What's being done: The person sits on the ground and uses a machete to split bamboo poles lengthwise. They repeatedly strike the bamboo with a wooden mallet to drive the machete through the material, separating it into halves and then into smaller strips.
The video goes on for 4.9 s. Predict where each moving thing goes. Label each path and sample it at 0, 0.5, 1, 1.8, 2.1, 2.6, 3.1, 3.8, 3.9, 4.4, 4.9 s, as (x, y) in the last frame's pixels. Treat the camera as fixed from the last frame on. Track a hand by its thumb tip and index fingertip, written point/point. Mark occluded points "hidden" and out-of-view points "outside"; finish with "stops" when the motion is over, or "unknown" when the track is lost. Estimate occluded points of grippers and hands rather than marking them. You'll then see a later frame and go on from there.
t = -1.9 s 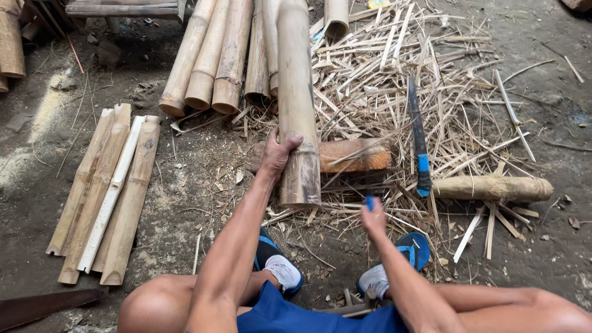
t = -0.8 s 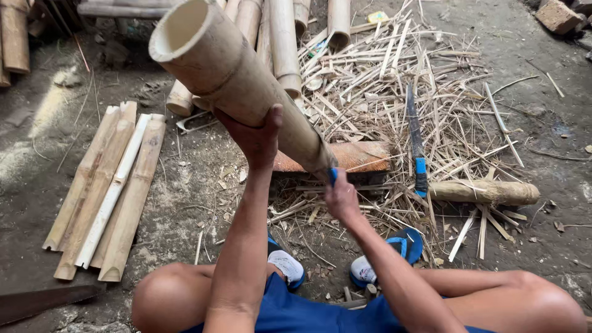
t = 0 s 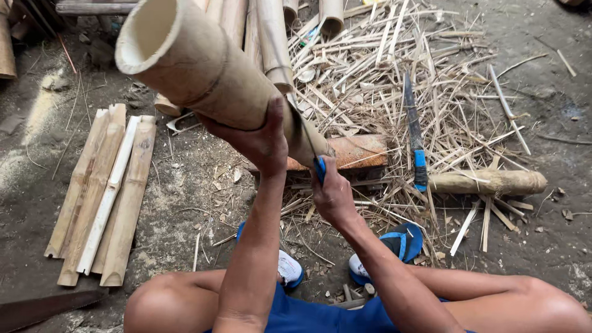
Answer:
thick hollow bamboo pole: (242, 93) (222, 99) (230, 104) (220, 106) (227, 107) (228, 108) (214, 117) (227, 109) (230, 100) (232, 112) (224, 112)
machete with blue handle: (307, 139) (305, 142) (337, 144) (308, 143) (320, 132) (307, 126) (309, 144) (329, 148) (318, 132) (306, 133) (302, 145)
left hand: (276, 101)/(195, 112) (246, 97)/(167, 114) (251, 127)/(176, 108) (249, 113)/(175, 117) (247, 126)/(180, 109) (246, 139)/(191, 110) (219, 154)/(200, 129) (248, 130)/(197, 103) (254, 121)/(189, 113) (256, 124)/(191, 114) (252, 121)/(187, 123)
right hand: (319, 177)/(325, 169) (324, 184)/(329, 170) (340, 180)/(349, 168) (323, 177)/(327, 170) (337, 179)/(342, 174) (333, 180)/(334, 170) (325, 189)/(328, 181) (333, 182)/(343, 174) (326, 174)/(335, 163) (321, 177)/(325, 171) (315, 177)/(320, 169)

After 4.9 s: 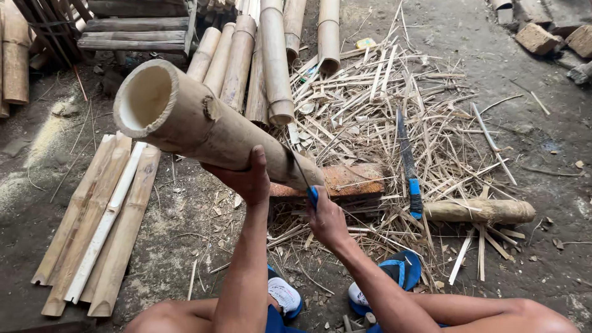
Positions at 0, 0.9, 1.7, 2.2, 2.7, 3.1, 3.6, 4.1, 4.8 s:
thick hollow bamboo pole: (229, 141) (228, 140) (212, 141) (224, 135) (228, 141) (229, 135) (227, 144) (236, 139) (219, 147)
machete with blue handle: (302, 171) (307, 177) (328, 180) (281, 149) (289, 159) (307, 173) (305, 167) (299, 152) (322, 170)
left hand: (257, 150)/(192, 150) (251, 168)/(206, 139) (238, 153)/(178, 161) (255, 153)/(187, 150) (247, 165)/(190, 145) (250, 163)/(189, 144) (247, 166)/(195, 146) (262, 173)/(217, 140) (236, 172)/(185, 153)
right hand: (314, 203)/(319, 195) (324, 208)/(327, 201) (337, 219)/(347, 214) (313, 206)/(316, 195) (320, 208)/(324, 196) (327, 209)/(331, 199) (322, 210)/(325, 206) (326, 210)/(331, 208) (332, 209)/(339, 205)

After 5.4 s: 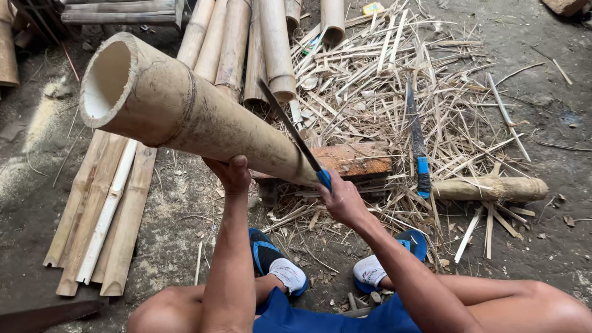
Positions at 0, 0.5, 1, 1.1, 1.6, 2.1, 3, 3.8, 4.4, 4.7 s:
thick hollow bamboo pole: (217, 125) (218, 117) (211, 123) (212, 124) (198, 124) (296, 128) (219, 107) (216, 85) (220, 81) (231, 79)
machete with blue handle: (297, 137) (301, 107) (320, 119) (316, 103) (329, 169) (326, 106) (334, 159) (316, 86) (342, 77) (311, 111)
left hand: (242, 159)/(202, 131) (247, 159)/(203, 126) (233, 159)/(195, 129) (235, 157)/(196, 128) (246, 145)/(207, 137) (245, 143)/(270, 130) (255, 126)/(192, 98) (241, 100)/(178, 88) (247, 95)/(184, 83) (267, 97)/(201, 81)
right hand: (327, 188)/(332, 184) (332, 177)/(336, 164) (338, 181)/(343, 175) (334, 176)/(338, 171) (342, 205)/(349, 201) (345, 170)/(344, 165) (341, 190)/(348, 186) (329, 156)/(332, 150) (330, 151)/(335, 145) (328, 161)/(334, 156)

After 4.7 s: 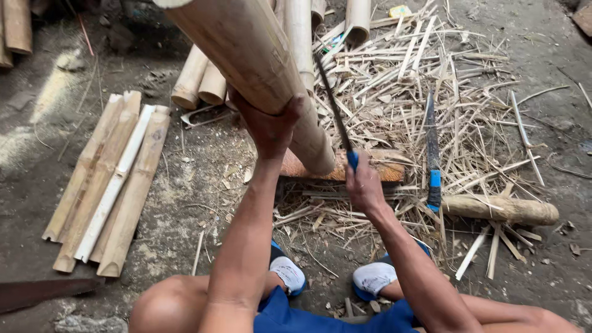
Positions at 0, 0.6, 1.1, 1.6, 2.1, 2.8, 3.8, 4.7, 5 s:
thick hollow bamboo pole: (265, 76) (275, 78) (255, 97) (266, 87) (263, 86) (280, 85) (268, 86) (229, 111) (237, 114)
machete with blue handle: (337, 113) (342, 99) (343, 150) (352, 113) (367, 111) (334, 136) (337, 153) (342, 167) (308, 127)
left hand: (301, 99)/(232, 74) (308, 107)/(240, 78) (290, 123)/(222, 95) (303, 111)/(236, 88) (300, 110)/(233, 87) (316, 112)/(247, 86) (301, 118)/(235, 83) (259, 131)/(188, 117) (267, 145)/(196, 126)
right hand: (349, 166)/(355, 161) (350, 168)/(354, 167) (349, 184)/(359, 182) (347, 172)/(353, 168) (353, 167)/(357, 163) (347, 173)/(353, 169) (345, 181)/(355, 178) (349, 203)/(357, 198) (329, 188)/(333, 176)

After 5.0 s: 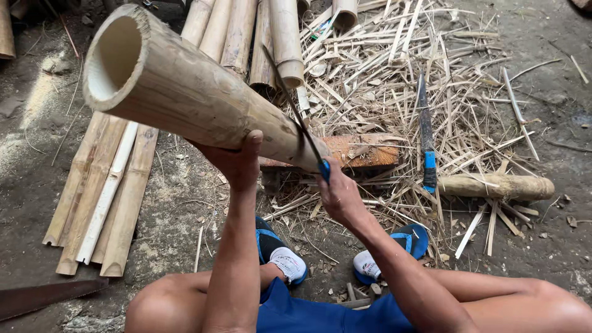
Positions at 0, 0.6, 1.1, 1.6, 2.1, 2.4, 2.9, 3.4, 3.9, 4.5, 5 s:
thick hollow bamboo pole: (220, 109) (211, 113) (211, 118) (202, 123) (204, 121) (213, 124) (216, 128) (212, 120) (224, 106) (210, 123) (212, 112)
machete with blue handle: (298, 118) (326, 150) (337, 145) (314, 128) (315, 130) (326, 151) (331, 156) (335, 145) (321, 131) (315, 151) (315, 149)
left hand: (252, 138)/(181, 124) (245, 134)/(172, 133) (246, 129)/(166, 141) (233, 150)/(172, 142) (230, 141)/(174, 127) (235, 145)/(178, 130) (232, 152)/(182, 132) (223, 140)/(166, 130) (250, 123)/(169, 122) (228, 130)/(154, 137) (229, 139)/(169, 118)
right hand: (322, 179)/(326, 167) (333, 180)/(338, 172) (335, 182)/(344, 178) (329, 180)/(334, 171) (332, 179)/(337, 173) (335, 183)/(342, 178) (340, 190)/(345, 187) (341, 186)/(347, 177) (331, 177)/(336, 174) stops

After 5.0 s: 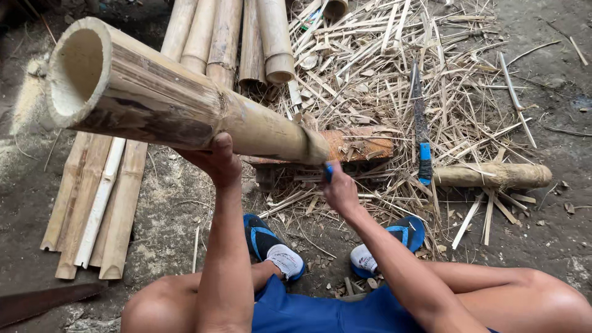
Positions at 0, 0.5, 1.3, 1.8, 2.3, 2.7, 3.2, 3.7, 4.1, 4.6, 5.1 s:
thick hollow bamboo pole: (205, 116) (206, 120) (211, 122) (204, 119) (206, 125) (212, 120) (221, 121) (222, 105) (223, 108) (213, 121) (211, 129)
machete with blue handle: (313, 148) (326, 137) (323, 135) (320, 126) (314, 128) (329, 144) (322, 148) (332, 156) (301, 143) (292, 136) (318, 148)
left hand: (223, 142)/(164, 124) (221, 154)/(172, 131) (227, 151)/(165, 136) (231, 139)/(158, 137) (217, 148)/(162, 128) (218, 154)/(179, 130) (231, 152)/(195, 122) (253, 129)/(172, 121) (246, 130)/(173, 120) (230, 147)/(177, 125) (232, 167)/(206, 139)
right hand: (329, 174)/(334, 169) (335, 171)/(336, 166) (336, 179)/(341, 170) (332, 171)/(337, 166) (331, 177)/(336, 171) (338, 177)/(346, 170) (341, 189)/(346, 182) (339, 196)/(346, 191) (318, 180)/(322, 167) (327, 172)/(330, 170) (337, 179)/(343, 161)

